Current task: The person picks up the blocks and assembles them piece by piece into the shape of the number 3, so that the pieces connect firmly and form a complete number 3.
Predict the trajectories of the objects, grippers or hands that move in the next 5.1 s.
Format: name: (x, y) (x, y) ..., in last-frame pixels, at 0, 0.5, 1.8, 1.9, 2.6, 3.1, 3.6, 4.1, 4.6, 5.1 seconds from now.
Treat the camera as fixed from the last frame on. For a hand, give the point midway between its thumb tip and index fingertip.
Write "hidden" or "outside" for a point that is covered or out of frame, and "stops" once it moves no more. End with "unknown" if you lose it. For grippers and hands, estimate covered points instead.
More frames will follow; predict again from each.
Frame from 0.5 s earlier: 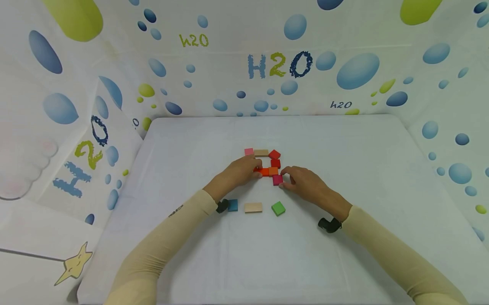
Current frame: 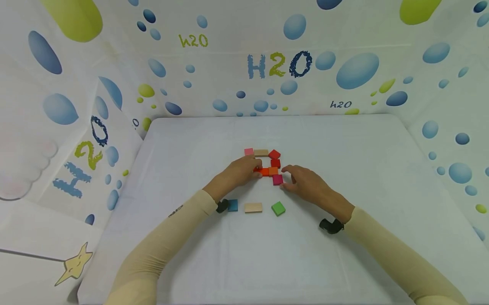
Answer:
green square block: (278, 208) (278, 208) (279, 199) (279, 198) (278, 191) stops
plain wooden rectangular block: (253, 208) (253, 208) (253, 208) (253, 208) (253, 208) (253, 208) (253, 208) (253, 208) (254, 207) (260, 199)
right hand: (276, 180) (276, 199) (274, 200) (274, 198) (275, 194) (274, 194) (276, 194) (261, 201) (253, 208) (260, 202)

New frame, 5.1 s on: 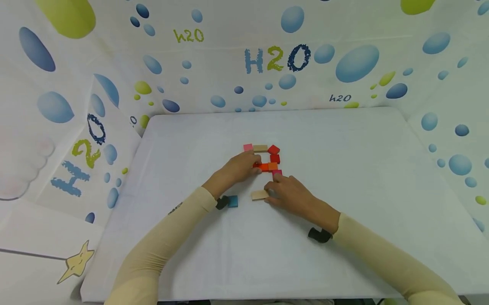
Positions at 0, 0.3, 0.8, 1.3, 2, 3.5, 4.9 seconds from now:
right hand: (260, 198) (261, 195) (263, 192) (263, 192) (264, 192) (265, 193) (270, 188)

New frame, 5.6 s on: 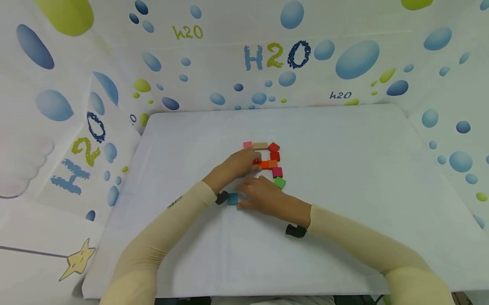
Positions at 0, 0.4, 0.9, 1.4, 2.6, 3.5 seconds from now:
blue square block: (233, 199) (234, 198) (246, 189) (250, 187) stops
right hand: (232, 199) (229, 200) (240, 191) (246, 189) stops

